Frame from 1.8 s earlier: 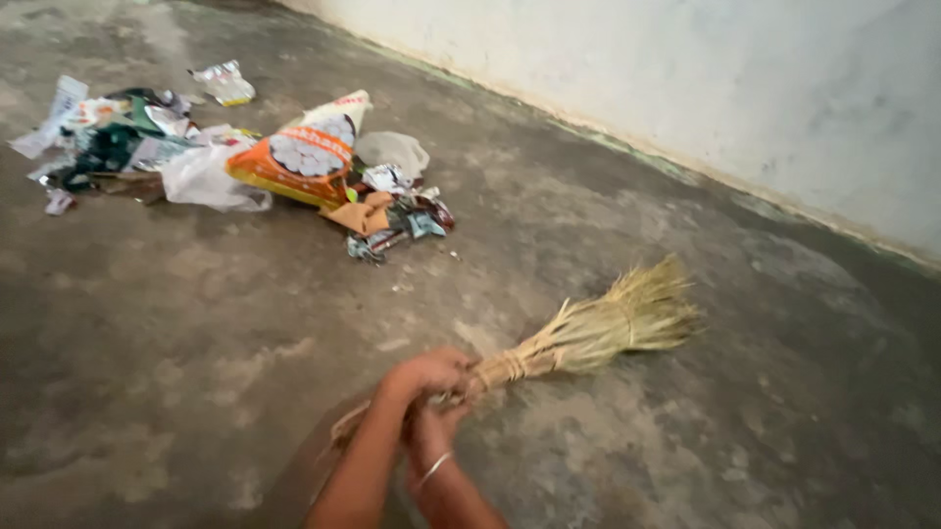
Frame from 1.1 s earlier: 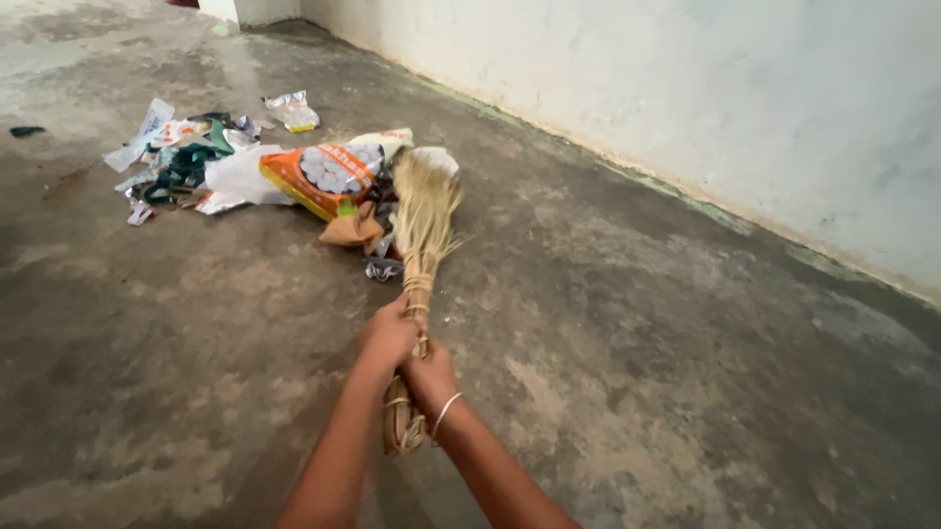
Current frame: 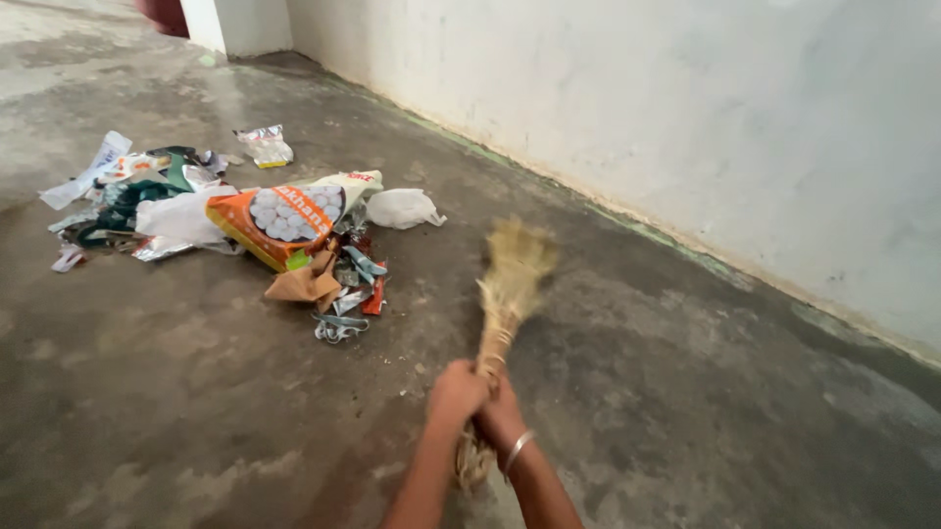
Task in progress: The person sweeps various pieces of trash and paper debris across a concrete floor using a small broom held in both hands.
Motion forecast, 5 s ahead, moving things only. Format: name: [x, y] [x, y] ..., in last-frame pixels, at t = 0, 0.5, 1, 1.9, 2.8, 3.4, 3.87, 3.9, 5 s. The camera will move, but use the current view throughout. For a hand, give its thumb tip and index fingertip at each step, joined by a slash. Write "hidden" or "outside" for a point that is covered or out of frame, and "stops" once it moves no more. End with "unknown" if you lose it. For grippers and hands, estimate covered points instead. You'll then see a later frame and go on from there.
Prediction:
straw hand broom: [500, 331] [547, 384] [420, 402] [275, 457] [82, 404] [35, 308] outside outside [334, 432]
brown paper piece: [304, 284] [304, 284] [304, 284] [304, 284] [304, 284] [304, 284] [304, 284] [304, 284] [260, 331]
left hand: [490, 382]/[476, 371] [509, 434]/[500, 424] [408, 442]/[399, 451] [200, 497]/[207, 489] outside outside outside outside [300, 468]/[292, 467]
right hand: [473, 383]/[480, 371] [439, 455]/[488, 427] [349, 494]/[400, 447] outside/[45, 515] outside outside outside outside [234, 511]/[211, 528]

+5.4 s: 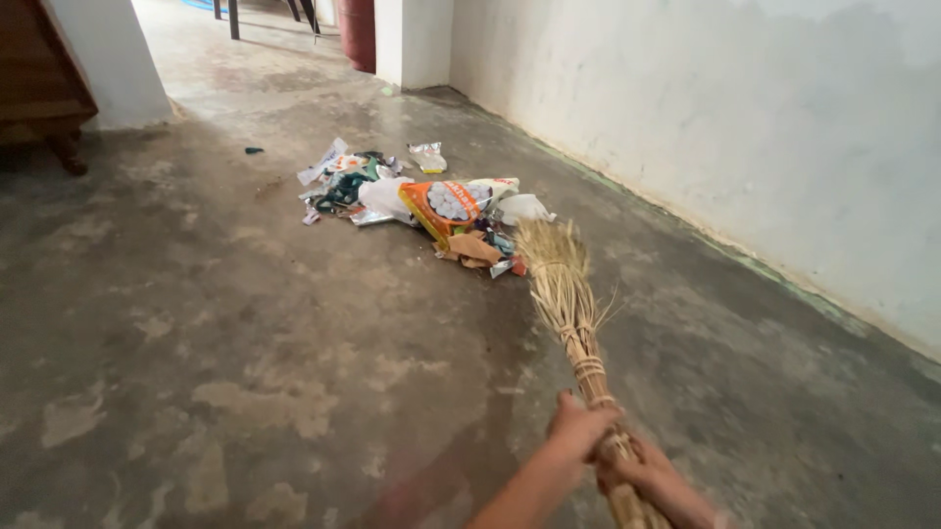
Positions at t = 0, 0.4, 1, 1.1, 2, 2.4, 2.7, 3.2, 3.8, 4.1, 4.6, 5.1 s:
straw hand broom: [585, 360] [577, 400] [434, 284] [423, 278] [618, 346] [663, 407] [608, 372] [654, 325] [640, 366] [681, 325] [708, 413] [714, 353]
orange and cream snack bag: [453, 203] [453, 203] [440, 169] [438, 168] [505, 166] stops
brown paper piece: [472, 248] [472, 248] [420, 183] [415, 180] [460, 200] stops
large white plastic bag: [384, 198] [384, 198] [387, 154] [388, 152] [457, 151] stops
small red-orange wrapper: [519, 266] [519, 266] [519, 266] [519, 266] [519, 266] [519, 266] [514, 254] [515, 246] [515, 238] stops
crumpled blue-silver wrapper: [551, 269] [551, 269] [551, 269] [551, 269] [551, 269] [551, 269] [529, 280] [532, 267] [535, 253] stops
light blue wrapper: [486, 240] [486, 240] [486, 240] [486, 240] [486, 240] [486, 240] [480, 263] [487, 246] [497, 225] stops
left hand: [619, 418]/[590, 407] [622, 421]/[586, 408] [458, 304]/[455, 300] [444, 295]/[440, 290] [680, 372]/[622, 351] [764, 442]/[706, 411] [659, 388]/[616, 372] [714, 344]/[657, 329] [709, 394]/[669, 375] [759, 359]/[707, 332] [737, 460]/[717, 435] [714, 382]/[696, 369]
right hand: [603, 459]/[594, 447] [636, 466]/[628, 469] [456, 305]/[452, 317] [442, 295]/[437, 308] [707, 380]/[680, 385] [775, 417]/[752, 417] [683, 388]/[663, 388] [742, 363]/[719, 358] [724, 411]/[707, 414] [786, 401]/[771, 391] [738, 499]/[742, 496] [709, 397]/[693, 397]

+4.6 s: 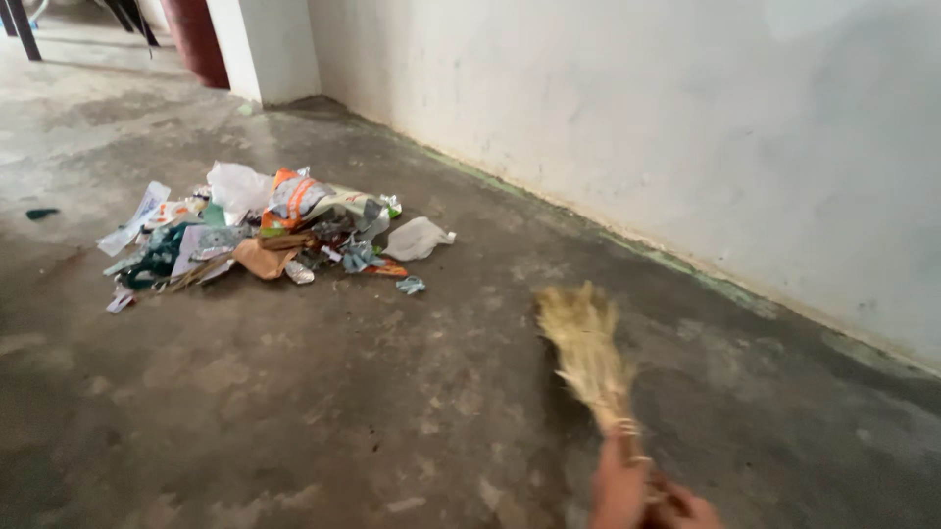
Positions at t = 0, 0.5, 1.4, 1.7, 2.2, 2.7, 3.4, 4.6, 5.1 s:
straw hand broom: [610, 408] [603, 349] [647, 331] [693, 378] [521, 291] [531, 268] [527, 257] [418, 218] [469, 296]
left hand: [640, 459]/[620, 433] [607, 382]/[590, 368] [651, 347]/[627, 333] [683, 383]/[685, 383] [512, 305]/[513, 307] [534, 286]/[526, 275] [540, 273]/[526, 264] [429, 231]/[433, 234] [454, 316]/[456, 310]
right hand: [651, 489]/[655, 481] [605, 398]/[592, 399] [656, 359]/[638, 361] [683, 387]/[669, 394] [517, 308]/[509, 307] [527, 290]/[523, 285] [539, 282]/[530, 281] [431, 235]/[423, 236] [453, 316]/[460, 313]

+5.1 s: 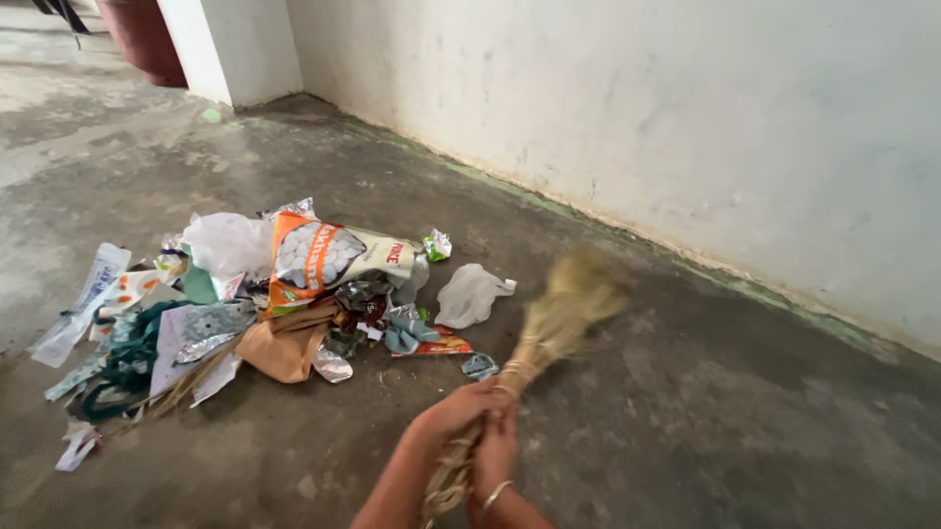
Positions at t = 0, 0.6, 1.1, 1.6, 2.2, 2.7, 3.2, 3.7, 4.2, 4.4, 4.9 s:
straw hand broom: [522, 367] [393, 295] [450, 365] [475, 349] [443, 395] [495, 505] [319, 447] [413, 429] [542, 374] [510, 354] [543, 262]
orange and cream snack bag: [338, 259] [212, 259] [230, 235] stops
brown paper piece: [284, 347] [217, 356] [226, 344] [226, 344] [226, 344] [226, 344] [171, 356] [207, 336] stops
small translucent plastic bag: [470, 295] [314, 269] [336, 269] [336, 269] [336, 269] [336, 269] [327, 265] [341, 246] stops
large white plastic bag: [228, 247] [86, 255] [115, 224] stops
light blue wrapper: [407, 331] [330, 325] [345, 322] stops
left hand: [505, 399]/[501, 378] [404, 310]/[406, 296] [423, 393]/[439, 390] [490, 385]/[486, 357] [445, 421]/[453, 413] [445, 528]/[470, 491] [318, 466]/[323, 436] [393, 448]/[409, 447] [541, 412]/[516, 376] [518, 386]/[502, 372] [569, 294]/[545, 289]
right hand: [505, 404]/[510, 391] [409, 319]/[392, 321] [423, 394]/[437, 380] [484, 413]/[462, 400] [439, 433]/[422, 418] outside [311, 515]/[287, 513] [392, 480]/[371, 488] [527, 428]/[519, 420] [500, 402]/[491, 399] [555, 311]/[541, 309]

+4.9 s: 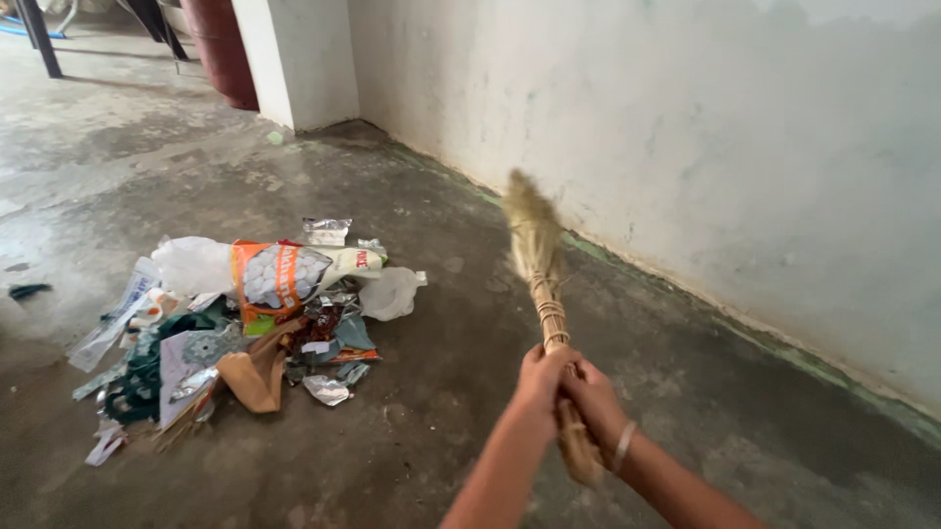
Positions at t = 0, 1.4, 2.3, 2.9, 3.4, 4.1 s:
straw hand broom: [550, 316] [539, 285] [444, 268] [456, 261] [356, 279] [521, 231]
left hand: [572, 352]/[551, 341] [555, 323]/[530, 294] [472, 292]/[467, 288] [439, 286]/[451, 294] [350, 307]/[365, 309] [524, 238]/[513, 242]
right hand: [557, 367]/[545, 363] [534, 323]/[520, 328] [466, 304]/[458, 303] [443, 285]/[443, 294] [354, 306]/[356, 310] [525, 234]/[515, 252]

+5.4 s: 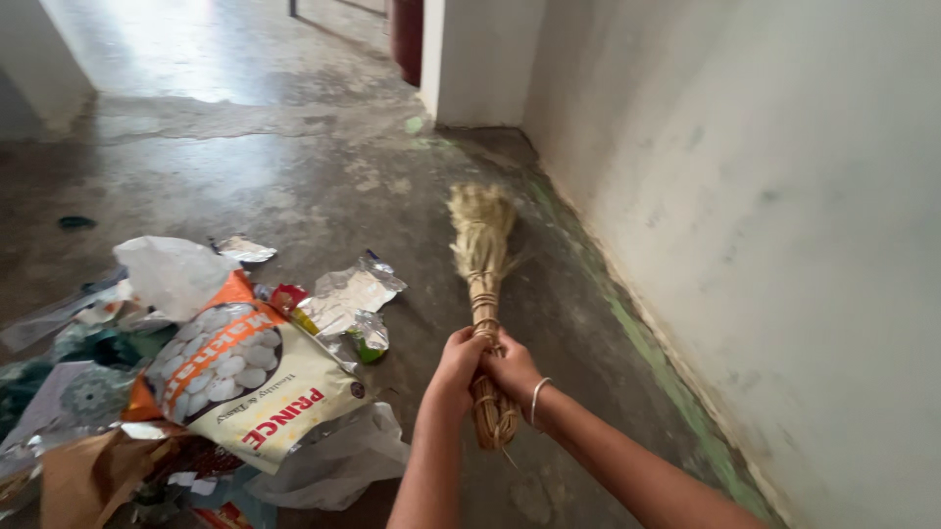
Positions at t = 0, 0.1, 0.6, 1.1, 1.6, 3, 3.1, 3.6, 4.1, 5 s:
straw hand broom: [484, 306] [459, 306] [496, 307] [594, 332] [582, 287] [513, 222] [499, 233] [411, 270] [28, 472] outside
left hand: [485, 340]/[483, 330] [468, 334]/[471, 327] [517, 327]/[511, 316] [591, 336]/[599, 345] [603, 322]/[571, 310] [517, 244]/[502, 249] [506, 252]/[492, 261] [433, 279]/[438, 288] [153, 442]/[156, 448] outside
right hand: [475, 352]/[475, 333] [455, 354]/[455, 331] [518, 356]/[502, 338] [616, 354]/[608, 374] [600, 343]/[593, 316] [508, 253]/[506, 244] [497, 264]/[492, 251] [444, 309]/[421, 286] outside/[143, 463] outside

